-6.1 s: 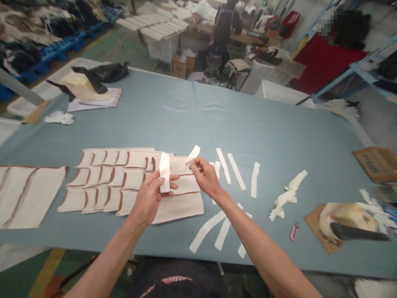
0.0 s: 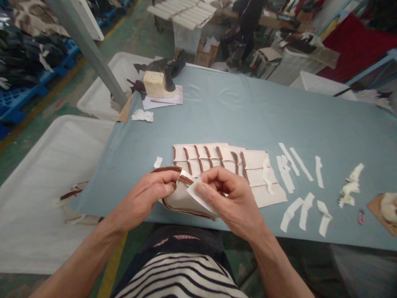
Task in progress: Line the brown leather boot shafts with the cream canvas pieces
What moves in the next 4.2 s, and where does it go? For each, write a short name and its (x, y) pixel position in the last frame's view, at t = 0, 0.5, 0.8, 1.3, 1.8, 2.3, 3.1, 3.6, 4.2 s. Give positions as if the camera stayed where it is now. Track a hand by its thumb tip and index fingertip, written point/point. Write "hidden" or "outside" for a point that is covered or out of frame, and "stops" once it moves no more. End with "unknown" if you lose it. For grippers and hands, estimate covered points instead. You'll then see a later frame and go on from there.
cream canvas boot shaft with brown lining: (181, 197) (179, 197) (179, 195) (181, 192) (183, 192) (185, 197) (182, 212) (186, 211) (175, 218)
white fabric strip: (200, 197) (189, 190) (187, 187) (189, 180) (190, 176) (187, 182) (188, 207) (187, 224) (179, 252)
left hand: (174, 187)/(186, 190) (173, 180)/(182, 194) (175, 178)/(178, 191) (177, 173)/(183, 187) (187, 173)/(187, 185) (183, 178)/(183, 189) (178, 195)/(182, 207) (170, 210)/(182, 216) (164, 222)/(182, 228)
right hand: (194, 183)/(199, 190) (185, 181)/(189, 187) (185, 177)/(190, 184) (189, 172)/(193, 179) (191, 171)/(193, 177) (186, 175)/(193, 175) (185, 185)/(192, 198) (181, 207)/(197, 203) (182, 227)/(183, 227)

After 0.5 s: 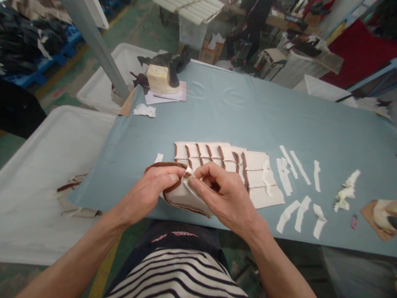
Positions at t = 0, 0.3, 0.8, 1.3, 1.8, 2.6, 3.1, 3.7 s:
cream canvas boot shaft with brown lining: (181, 195) (182, 193) (183, 190) (186, 190) (187, 195) (183, 210) (188, 209) (177, 216)
white fabric strip: (194, 189) (192, 186) (193, 178) (194, 175) (192, 181) (192, 205) (192, 223) (184, 250)
left hand: (178, 178)/(186, 192) (180, 176)/(182, 189) (182, 171)/(188, 186) (193, 172)/(191, 184) (188, 176)/(186, 187) (182, 193)/(185, 205) (176, 208)/(187, 214) (169, 220)/(187, 227)
right hand: (191, 180)/(194, 185) (191, 176)/(195, 182) (194, 170)/(197, 177) (196, 169)/(198, 175) (190, 173)/(197, 174) (189, 183)/(196, 197) (187, 206)/(202, 202) (187, 226)/(188, 225)

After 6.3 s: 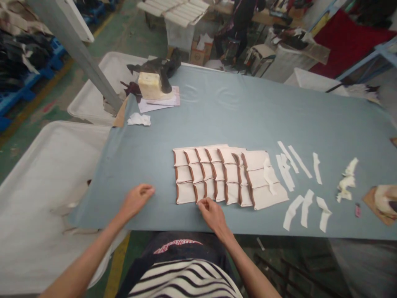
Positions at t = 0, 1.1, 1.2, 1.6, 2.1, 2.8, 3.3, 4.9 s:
cream canvas boot shaft with brown lining: (183, 175) (152, 195) (156, 192) (188, 228) (207, 238) (219, 278) (211, 249) (342, 267)
left hand: (151, 186)/(149, 188) (142, 170)/(147, 172) unknown
right hand: (199, 202)/(200, 204) (169, 208)/(167, 201) (172, 202)/(167, 203) (207, 221)/(201, 224) (219, 251)/(220, 253) (213, 265)/(216, 258) (213, 236)/(218, 248) (327, 277)/(317, 263)

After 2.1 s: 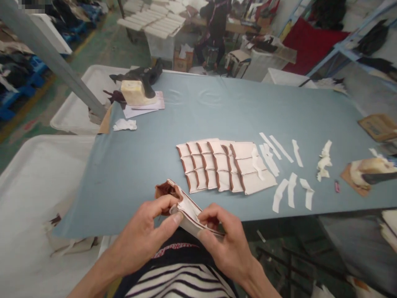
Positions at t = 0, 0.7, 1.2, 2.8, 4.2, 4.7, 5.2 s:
cream canvas boot shaft with brown lining: (185, 212) (192, 237) (188, 221) (278, 215) hidden hidden (256, 205)
white fabric strip: (256, 163) (256, 163) (256, 163) (256, 163) (256, 159) (254, 161) (271, 168)
left hand: (182, 211)/(185, 221) (187, 224)/(182, 240) (188, 215)/(190, 227) (301, 223)/(296, 241) unknown
right hand: (198, 223)/(199, 226) (183, 225)/(194, 228) (192, 212)/(198, 222) (296, 233)/(289, 224) (263, 152)/(264, 151) (251, 148)/(253, 148) (278, 165)/(272, 169)

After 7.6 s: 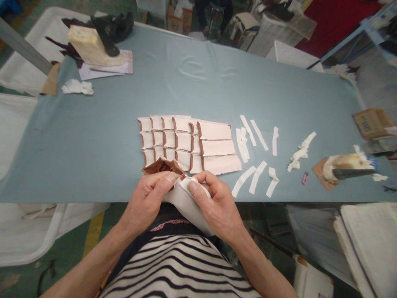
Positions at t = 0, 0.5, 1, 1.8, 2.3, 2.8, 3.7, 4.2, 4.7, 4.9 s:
cream canvas boot shaft with brown lining: (181, 199) (180, 202) (174, 201) (173, 196) (171, 197) (168, 203) (161, 195) (165, 196) (167, 195) (168, 192)
white fabric strip: (191, 187) (194, 192) (187, 196) (182, 201) (178, 206) (173, 210) (170, 210) (167, 202) (187, 220) (189, 217)
left hand: (176, 176)/(174, 196) (182, 184)/(179, 193) (173, 185)/(173, 195) (172, 187)/(175, 194) (171, 190)/(170, 201) (169, 194)/(161, 205) (167, 198)/(162, 212) (162, 186)/(156, 197) (169, 185)/(165, 198) (178, 192)/(170, 208)
right hand: (186, 183)/(192, 192) (185, 186)/(189, 195) (192, 192)/(192, 184) (183, 186)/(185, 189) (169, 195)/(179, 191) (168, 190)/(176, 200) (170, 203)/(178, 213) (172, 199)/(178, 210) (198, 228)/(211, 246) (217, 204)/(212, 194)

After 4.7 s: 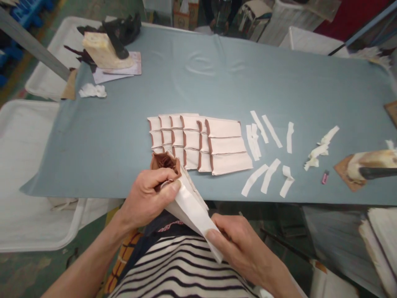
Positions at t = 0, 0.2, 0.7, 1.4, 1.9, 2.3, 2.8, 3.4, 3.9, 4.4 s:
cream canvas boot shaft with brown lining: (177, 192) (178, 189) (182, 197) (185, 203) (185, 198) (181, 202) (187, 216) (178, 239) (204, 288) (199, 268)
white fabric strip: (197, 217) (199, 214) (189, 226) (187, 225) (186, 223) (183, 225) (181, 266) hidden hidden hidden
left hand: (178, 182)/(175, 195) (188, 189)/(180, 205) (177, 199)/(178, 211) (168, 202)/(185, 203) (173, 200)/(178, 209) (176, 203)/(166, 214) (182, 234)/(149, 245) (133, 223)/(108, 241) (200, 232)/(204, 242) (197, 218)/(193, 232)
right hand: (208, 225)/(221, 244) (228, 202)/(223, 192) (182, 206)/(193, 204) (188, 201)/(190, 208) (197, 207)/(194, 213) (187, 209)/(188, 214) (182, 235)/(187, 225) (199, 268)/(232, 238) outside/(234, 227) (200, 226)/(214, 220)

